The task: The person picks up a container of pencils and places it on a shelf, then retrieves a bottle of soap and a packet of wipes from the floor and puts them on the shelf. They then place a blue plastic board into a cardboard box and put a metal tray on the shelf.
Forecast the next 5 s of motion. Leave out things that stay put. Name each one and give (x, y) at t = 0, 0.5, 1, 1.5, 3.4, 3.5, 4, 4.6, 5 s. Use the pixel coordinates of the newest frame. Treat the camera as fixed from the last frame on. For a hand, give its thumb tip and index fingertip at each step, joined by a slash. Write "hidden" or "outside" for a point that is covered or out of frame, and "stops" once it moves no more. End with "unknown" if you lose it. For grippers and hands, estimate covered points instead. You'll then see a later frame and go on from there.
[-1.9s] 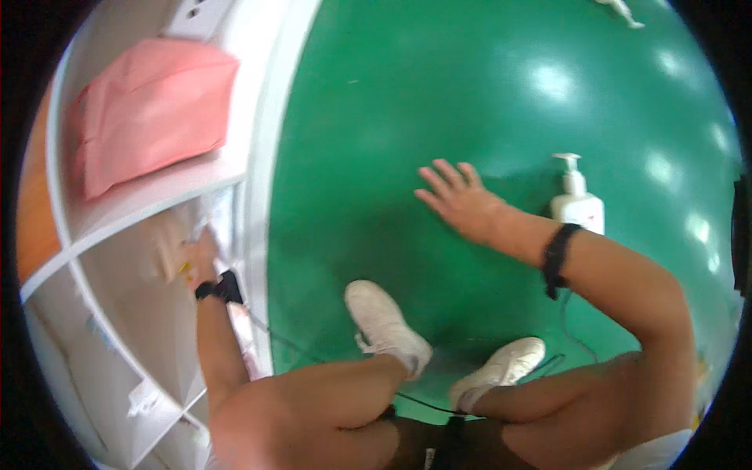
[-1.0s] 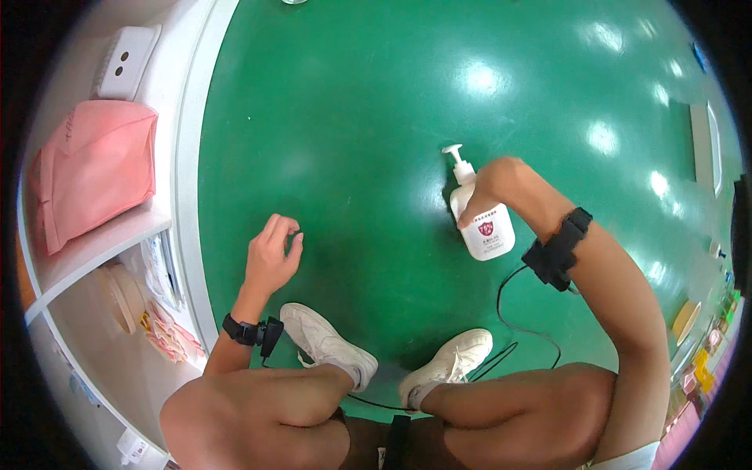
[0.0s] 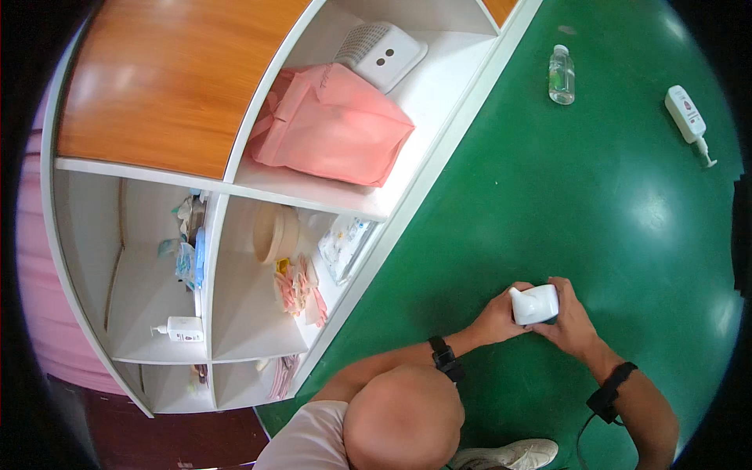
white pump soap bottle: (535, 304) (546, 309) (329, 312) (194, 354) hidden hidden hidden hidden hidden
left hand: (531, 324)/(534, 285) (535, 327)/(540, 286) (344, 337)/(327, 302) (200, 363)/(195, 357) (224, 442)/(233, 437) (211, 423)/(219, 422) unknown
right hand: (533, 326)/(550, 280) (564, 339)/(562, 289) (572, 351)/(565, 291) (577, 347)/(570, 289) unknown

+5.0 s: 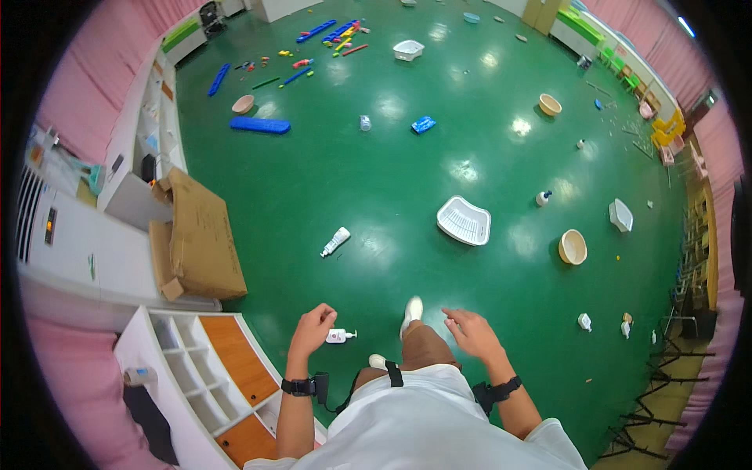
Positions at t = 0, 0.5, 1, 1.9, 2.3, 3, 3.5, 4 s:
long blue plastic board: (260, 125) (260, 125) (260, 125) (260, 125) (260, 125) (260, 125) (261, 131) (251, 111)
left hand: (334, 311)/(331, 312) (334, 218)/(330, 222) (299, 152)/(298, 156) (245, 98)/(246, 103) (237, 94)/(238, 97) (263, 122)/(264, 124) (270, 130)/(271, 139) (257, 113)/(262, 118)
right hand: (449, 319)/(446, 309) (416, 181)/(421, 179) (342, 90)/(343, 90) (269, 71)/(271, 72) (262, 69)/(264, 71) (277, 117)/(280, 119) (283, 131)/(288, 132) (260, 108)/(265, 114)

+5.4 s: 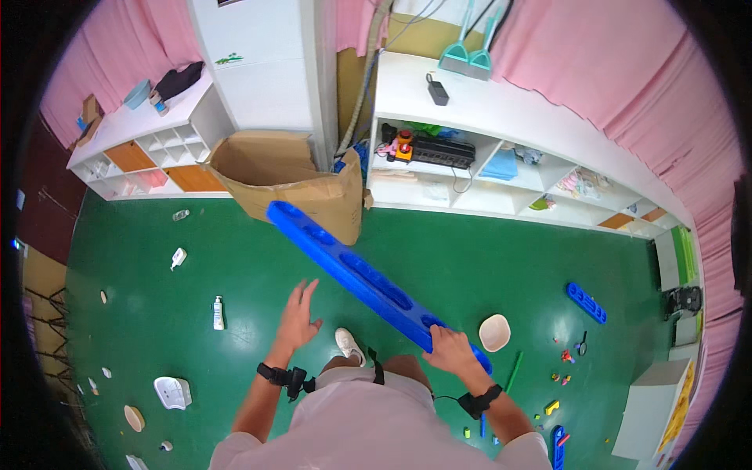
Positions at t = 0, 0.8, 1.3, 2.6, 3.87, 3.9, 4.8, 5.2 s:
long blue plastic board: (374, 288) (321, 203) (285, 164) (276, 184) (281, 203) (281, 203) (281, 203) hidden
left hand: (320, 319)/(316, 282) (257, 206)/(260, 179) (245, 178)/(235, 151) (259, 207)/(258, 200) (264, 197)/(263, 190) (263, 196)/(263, 189) (260, 211)/(263, 201) (310, 222)/(312, 216)
right hand: (428, 348)/(436, 330) (395, 234)/(393, 215) (345, 175)/(346, 160) (295, 187)/(299, 177) (312, 182)/(316, 181) (310, 180)/(315, 179) (349, 236)/(352, 242) (383, 308)/(386, 312)

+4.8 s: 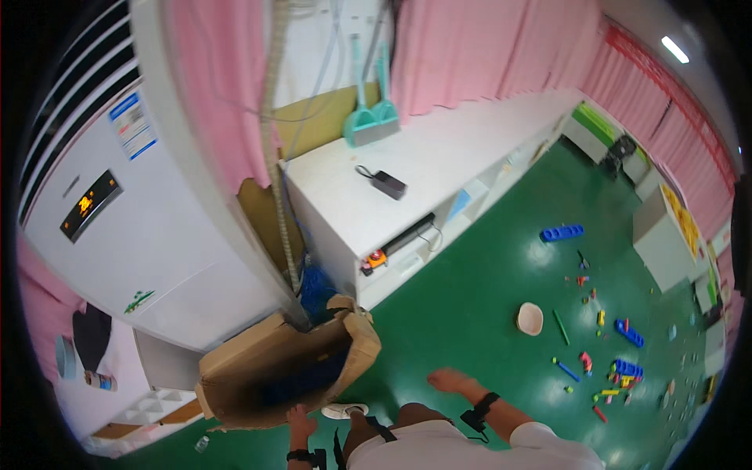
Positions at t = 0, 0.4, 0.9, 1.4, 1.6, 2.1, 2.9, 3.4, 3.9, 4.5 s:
long blue plastic board: (562, 233) (562, 233) (562, 233) (562, 233) (562, 233) (562, 233) (562, 233) (565, 236) (575, 223) (604, 216)
left hand: (314, 417)/(306, 406) (382, 396)/(374, 387) (459, 341)/(452, 339) (524, 276)/(519, 275) (531, 256)/(527, 256) (540, 215)/(537, 217) (559, 202)/(558, 203) (547, 215)/(546, 216) (546, 210)/(545, 211) (555, 190)/(553, 190)
right hand: (429, 379)/(431, 379) (497, 396)/(498, 395) (534, 385)/(531, 388) (569, 339)/(569, 341) (579, 310)/(579, 313) (585, 256)/(583, 260) (566, 244)/(564, 247) (548, 245)/(549, 252) (561, 232)/(563, 238) (595, 232)/(597, 235)

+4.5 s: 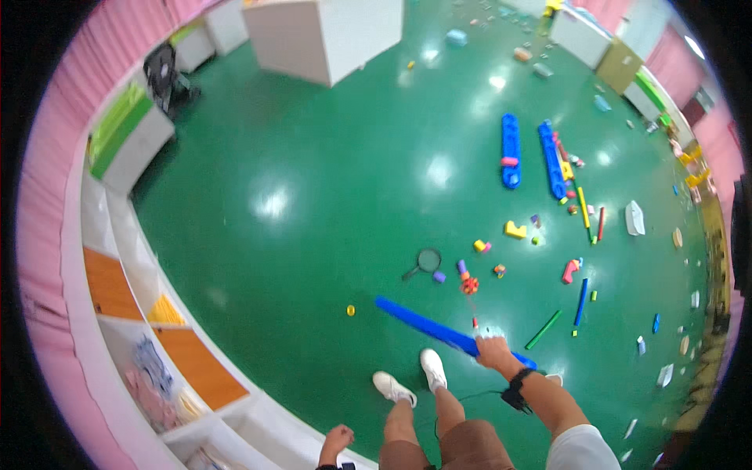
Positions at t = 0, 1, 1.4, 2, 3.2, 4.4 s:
long blue plastic board: (447, 334) outside outside hidden hidden outside
left hand: (350, 428)/(351, 430) (509, 416)/(508, 410) (563, 415)/(560, 413) (604, 437)/(601, 435) (631, 460)/(629, 459) (638, 456)/(637, 454)
right hand: (479, 354)/(481, 340) outside outside outside unknown

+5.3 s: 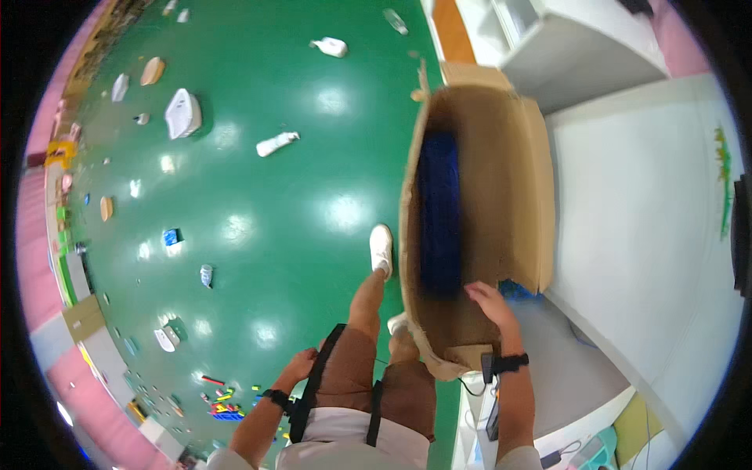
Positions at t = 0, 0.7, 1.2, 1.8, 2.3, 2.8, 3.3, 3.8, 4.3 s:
left hand: (319, 352)/(317, 352) (299, 394)/(301, 390) (271, 414)/(273, 410) (210, 364)/(215, 362) (154, 312)/(158, 313) (119, 229)/(122, 231) (122, 134)/(124, 137) (163, 45)/(163, 48) outside
right hand: (470, 288)/(466, 285) (375, 379)/(375, 372) (257, 368)/(262, 366) (159, 280)/(162, 278) (122, 235)/(128, 232) (130, 174)/(135, 176) (148, 115)/(151, 118) (188, 73)/(193, 77) (242, 42)/(245, 48)

